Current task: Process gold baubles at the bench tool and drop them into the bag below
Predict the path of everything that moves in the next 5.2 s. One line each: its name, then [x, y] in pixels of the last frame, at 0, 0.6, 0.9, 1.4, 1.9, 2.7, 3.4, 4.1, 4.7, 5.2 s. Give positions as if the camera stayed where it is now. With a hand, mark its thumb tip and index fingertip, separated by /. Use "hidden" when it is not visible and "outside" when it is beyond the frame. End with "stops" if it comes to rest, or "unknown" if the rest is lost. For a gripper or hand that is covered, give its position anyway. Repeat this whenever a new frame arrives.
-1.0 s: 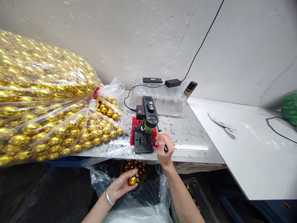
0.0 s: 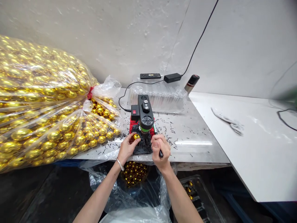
gold bauble: [136, 137] [143, 139] [143, 139] [142, 139] hidden hidden hidden hidden hidden hidden
gold bauble: hidden hidden hidden hidden hidden hidden [113, 133] [132, 141] [142, 139] [143, 139]
gold bauble: hidden hidden hidden hidden hidden hidden [108, 143] [128, 149] hidden hidden
left hand: [140, 138]/[137, 133] [144, 141]/[143, 135] [145, 141]/[144, 135] [145, 141]/[143, 134] [127, 155]/[132, 146] [122, 115]/[120, 113] [110, 131]/[113, 129] [133, 137]/[133, 133] [144, 141]/[142, 134] [145, 141]/[143, 135]
right hand: [155, 142]/[151, 151] [155, 144]/[151, 150] [155, 148]/[150, 151] [157, 141]/[153, 149] [157, 139]/[153, 148] [156, 140]/[153, 149] [156, 141]/[152, 150] [156, 141]/[153, 151] [156, 142]/[152, 151] [155, 148]/[150, 152]

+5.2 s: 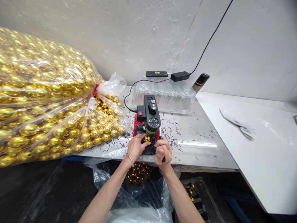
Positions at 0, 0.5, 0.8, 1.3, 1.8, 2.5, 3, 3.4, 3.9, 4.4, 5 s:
drill press lever with black grip: [163, 157] [169, 154] [169, 154] [169, 155] [168, 156] [163, 157] [163, 157] [172, 154] [169, 155] stops
gold bauble: [148, 139] [147, 139] [146, 169] hidden hidden hidden hidden hidden hidden hidden hidden
gold bauble: hidden hidden hidden [135, 163] [142, 138] [147, 139] [148, 139] [144, 169] hidden hidden hidden
left hand: [149, 141]/[147, 135] [149, 141]/[147, 135] [148, 167]/[147, 168] [138, 165]/[139, 156] [146, 138]/[144, 134] [150, 141]/[149, 136] [150, 141]/[149, 135] [147, 171]/[146, 158] [119, 120]/[121, 120] [125, 122]/[124, 119] [119, 130]/[121, 127]
right hand: [161, 150]/[156, 154] [165, 143]/[160, 151] [165, 140]/[161, 151] [164, 142]/[160, 151] [163, 143]/[159, 153] [161, 149]/[156, 154] [161, 148]/[156, 153] [166, 140]/[161, 150] [164, 143]/[159, 151] stops

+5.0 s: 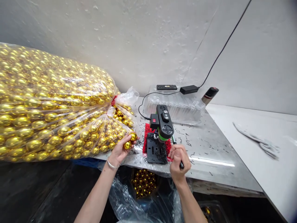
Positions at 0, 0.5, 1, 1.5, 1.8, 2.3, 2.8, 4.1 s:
gold bauble: [133, 137] [144, 148] [142, 148] [145, 146] [147, 146] [155, 147] [157, 147] hidden
gold bauble: [127, 145] [139, 157] [135, 156] [139, 156] [141, 155] hidden hidden [143, 192]
left hand: [133, 136]/[134, 134] [145, 150]/[146, 144] [141, 147]/[143, 141] [145, 147]/[144, 142] [147, 146]/[147, 140] [158, 151]/[156, 144] [161, 151]/[159, 147] [150, 174]/[151, 184]

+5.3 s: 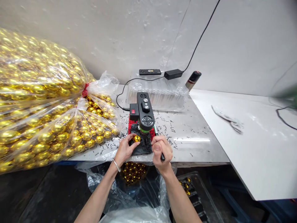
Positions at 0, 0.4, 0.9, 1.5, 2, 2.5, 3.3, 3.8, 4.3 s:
drill press lever with black grip: [162, 156] [166, 153] [167, 151] [166, 152] [166, 154] [158, 157] [166, 147] [162, 155] [160, 156]
left hand: [140, 142]/[138, 136] [141, 142]/[139, 135] [141, 143]/[141, 136] [140, 141]/[140, 134] [144, 142]/[143, 135] [143, 142]/[142, 135] [141, 145]/[139, 138] [123, 154]/[130, 148] [117, 118]/[116, 117]
right hand: [156, 145]/[152, 153] [160, 139]/[155, 150] [160, 136]/[156, 147] [160, 138]/[156, 149] [159, 140]/[155, 150] [155, 150]/[151, 153] [159, 137]/[156, 147] [157, 143]/[153, 153] [156, 144]/[151, 152]

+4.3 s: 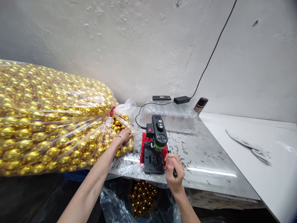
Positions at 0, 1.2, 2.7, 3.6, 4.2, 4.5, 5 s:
gold bauble: hidden [143, 155] [154, 157] [153, 185] hidden hidden hidden
gold bauble: hidden [136, 165] hidden hidden [141, 171] [146, 161] [152, 154]
left hand: [132, 135]/[132, 134] [143, 153]/[144, 150] [155, 160]/[154, 153] [155, 185]/[153, 184] [142, 169]/[145, 165] [146, 159]/[146, 155] [153, 156]/[152, 151]
right hand: [170, 161]/[166, 168] [169, 161]/[166, 170] [169, 165]/[164, 170] [173, 155]/[170, 165] [172, 157]/[169, 167] stops

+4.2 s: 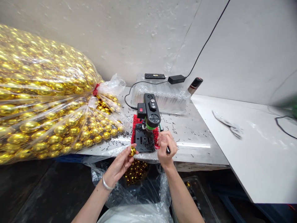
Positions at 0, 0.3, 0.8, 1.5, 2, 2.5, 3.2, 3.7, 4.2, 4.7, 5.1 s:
drill press lever with black grip: [168, 149] [167, 150] [167, 150] [162, 153] [162, 153] [169, 149] [167, 151] stops
gold bauble: [132, 151] [137, 142] [143, 135] [146, 138] [145, 137] [142, 171] hidden hidden hidden hidden hidden
gold bauble: hidden hidden hidden hidden hidden hidden hidden hidden hidden [112, 110] [118, 124]
gold bauble: hidden hidden hidden hidden hidden hidden hidden hidden hidden [107, 114] [112, 135]
left hand: [133, 149]/[136, 146] [136, 140]/[137, 136] [144, 137]/[143, 132] [147, 140]/[146, 134] [148, 140]/[146, 134] [143, 177]/[145, 164] [124, 122]/[120, 120] [123, 121]/[119, 122] unknown
right hand: [163, 138]/[160, 147] [163, 139]/[159, 147] [162, 139]/[158, 147] [160, 145]/[155, 150] [160, 145]/[155, 150] [164, 137]/[161, 147] [162, 140]/[159, 148] stops

